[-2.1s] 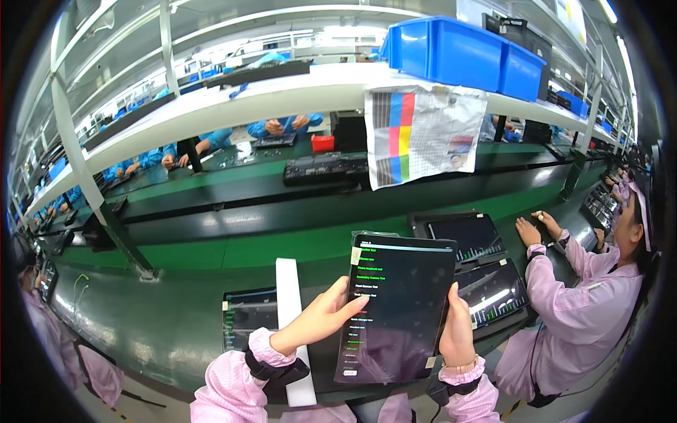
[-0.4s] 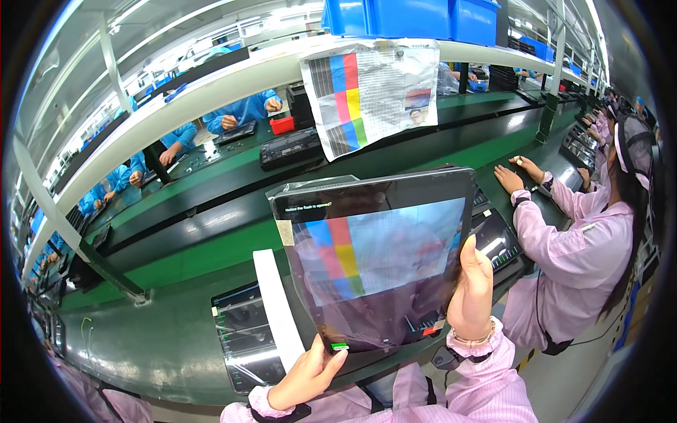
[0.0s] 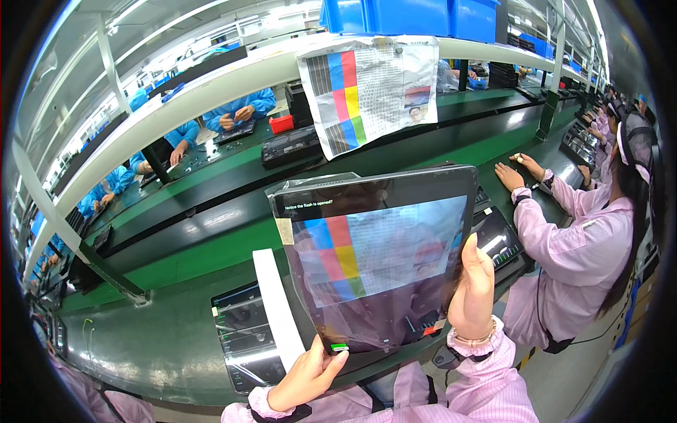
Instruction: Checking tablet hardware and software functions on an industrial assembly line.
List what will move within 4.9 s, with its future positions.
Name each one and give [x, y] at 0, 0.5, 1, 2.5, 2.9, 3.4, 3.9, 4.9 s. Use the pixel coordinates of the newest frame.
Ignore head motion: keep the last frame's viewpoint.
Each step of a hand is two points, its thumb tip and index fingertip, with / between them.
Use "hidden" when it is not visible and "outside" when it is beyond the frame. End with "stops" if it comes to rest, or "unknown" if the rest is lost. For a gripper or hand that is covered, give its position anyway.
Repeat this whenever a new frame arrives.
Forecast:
black tablet: [376, 261] [376, 262] [377, 261] [349, 296] [341, 299] stops
white foam strip: [278, 315] [278, 315] [278, 315] [245, 337] [242, 345] [313, 275] [371, 269] [377, 274]
left hand: [347, 360]/[335, 332] [344, 359]/[333, 331] [348, 362]/[336, 337] [303, 332]/[291, 316] [235, 358]/[218, 344] [254, 361]/[245, 346] [329, 377]/[324, 363] [319, 370]/[315, 351]
right hand: [476, 241]/[443, 242] [475, 241]/[439, 244] [475, 240]/[442, 241] [372, 254]/[369, 249] [298, 375]/[285, 345] [349, 345]/[346, 313] [399, 334]/[398, 304] [409, 338]/[407, 307]

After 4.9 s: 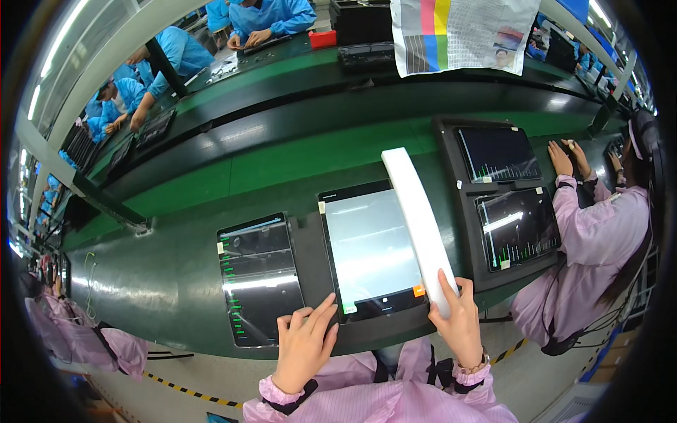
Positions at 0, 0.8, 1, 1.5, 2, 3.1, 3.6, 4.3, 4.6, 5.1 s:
black tablet: [372, 249] [372, 249] [372, 249] [372, 249] [372, 249] [347, 260] [304, 199] [276, 117] stops
black tablet: [261, 280] [261, 280] [261, 280] [261, 280] [261, 280] [250, 290] [209, 234] [196, 148] stops
black foam tray: [312, 266] [312, 266] [312, 266] [312, 266] [312, 266] [311, 278] [254, 227] [231, 139] stops
white foam strip: [421, 229] [423, 230] [420, 231] [421, 232] [425, 229] [425, 235] [396, 206] [393, 254] [383, 251] [380, 245]
black foam tray: [504, 189] [504, 189] [504, 189] [504, 189] [504, 189] [504, 189] [504, 189] [504, 189] [504, 189] [489, 195]
black tablet: [518, 227] [518, 227] [518, 227] [518, 227] [518, 227] [518, 227] [518, 227] [518, 227] [518, 227] [497, 230]
left hand: [335, 333]/[334, 312] [336, 325]/[339, 306] [343, 323]/[343, 304] [255, 327]/[253, 315] [214, 332]/[193, 313] [370, 358]/[358, 359] [309, 283]/[296, 296] [263, 199]/[254, 204] [297, 253]/[289, 236] [391, 299]/[393, 289]
right hand: [437, 311]/[444, 276] [439, 308]/[446, 273] [443, 309]/[447, 274] [454, 302]/[451, 270] [462, 291]/[460, 267] [455, 287]/[453, 275] [417, 269]/[415, 252] [408, 311]/[408, 300] [476, 263]/[466, 259] [548, 211]/[540, 224]

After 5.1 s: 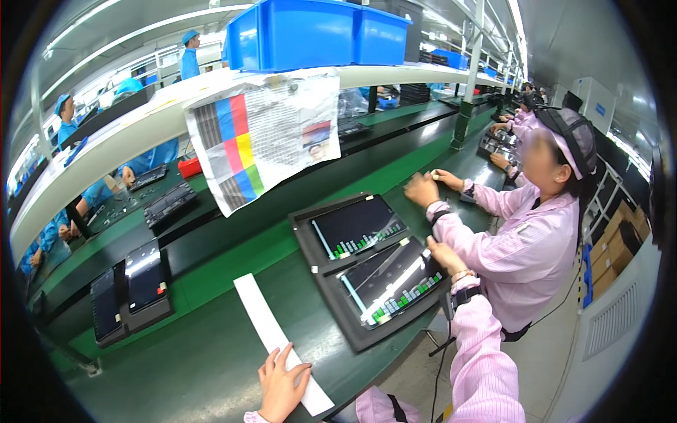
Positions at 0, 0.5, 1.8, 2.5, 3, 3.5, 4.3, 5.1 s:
white foam strip: [274, 341] [241, 363] [199, 388] [193, 381] stops
black foam tray: [370, 257] [336, 284] [286, 350] [276, 353] stops
black tablet: [392, 280] [333, 320] [255, 372] [251, 373] [251, 373] [251, 373] [245, 365] [246, 346]
black tablet: [358, 226] [356, 254] [328, 339] [305, 341] stops
left hand: [306, 377]/[304, 370] [269, 402]/[267, 396] outside/[205, 398] [218, 381]/[205, 354] [226, 379]/[211, 355] [236, 393]/[208, 366] outside/[213, 401] [221, 407]/[236, 384]
right hand: [429, 241]/[430, 254] [392, 317]/[388, 320] [381, 316]/[388, 316] [330, 332]/[326, 309] [342, 364]/[336, 337] [316, 388]/[322, 379] [259, 339]/[270, 348] [287, 314]/[278, 322]

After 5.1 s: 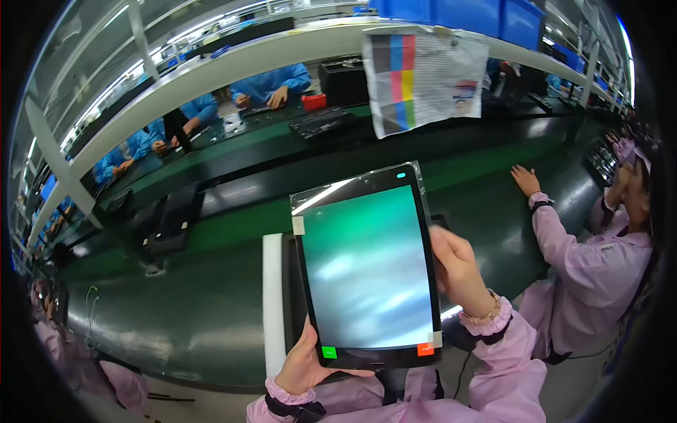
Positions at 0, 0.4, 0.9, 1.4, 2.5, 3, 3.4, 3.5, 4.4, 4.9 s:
black tablet: [366, 266] [400, 267] [416, 221] [425, 131] [417, 137] [421, 249] [422, 271] [421, 273] [450, 266] [467, 249]
left hand: [308, 327]/[332, 307] [335, 329]/[350, 303] [362, 275]/[374, 247] [396, 187]/[388, 148] [396, 214]/[385, 156] [391, 281]/[385, 256] [382, 309]/[376, 281] [381, 310]/[375, 284] [390, 334]/[380, 327] [395, 350]/[391, 340]
right hand: [432, 236]/[417, 245] [470, 208]/[465, 182] [483, 198]/[443, 197] [469, 117]/[441, 111] [468, 123]/[440, 121] [486, 227]/[458, 222] [491, 251]/[465, 239] [492, 254]/[467, 242] [518, 254]/[497, 239] [531, 247]/[522, 225]

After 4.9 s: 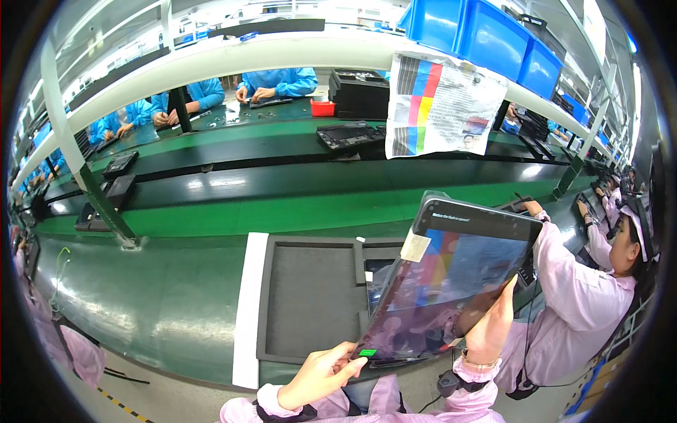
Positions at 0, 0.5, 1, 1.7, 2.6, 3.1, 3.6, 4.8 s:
white foam strip: [249, 310] [249, 310] [249, 310] [249, 310] [249, 310] [249, 310] [247, 304] [347, 291]
black tablet: [450, 280] [442, 277] [444, 279] [444, 279] [363, 304] [323, 299] [309, 297] [306, 301]
black tablet: [379, 283] [379, 283] [379, 283] [379, 283] [379, 283] [379, 283] [379, 283] [402, 306]
left hand: [366, 368]/[362, 358] [361, 363]/[354, 355] [361, 363]/[355, 354] [360, 362]/[356, 354] [317, 312]/[320, 309] [266, 322]/[268, 311] [259, 370]/[243, 340] [281, 362]/[271, 337]

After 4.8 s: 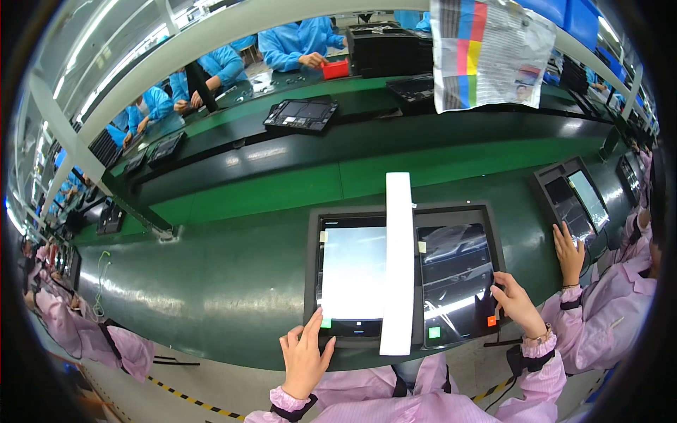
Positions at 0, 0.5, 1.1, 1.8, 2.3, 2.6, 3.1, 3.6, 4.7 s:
black tablet: [458, 283] [462, 283] [466, 290] [468, 294] [469, 292] [464, 280] [462, 282] [485, 292] [459, 306]
left hand: [331, 343]/[321, 319] [337, 349]/[320, 324] [401, 370]/[409, 339] [399, 368]/[410, 344] [330, 361]/[325, 349] [333, 357]/[324, 342] [332, 345]/[319, 323] [332, 342]/[321, 317] [367, 345]/[390, 333]
right hand: [492, 293]/[495, 278] [508, 269]/[501, 272] [514, 266]/[506, 284] [516, 268]/[506, 285] [517, 267]/[507, 282] [512, 266]/[507, 282] [507, 267]/[497, 272] [532, 284]/[523, 285] [544, 282]/[549, 252]

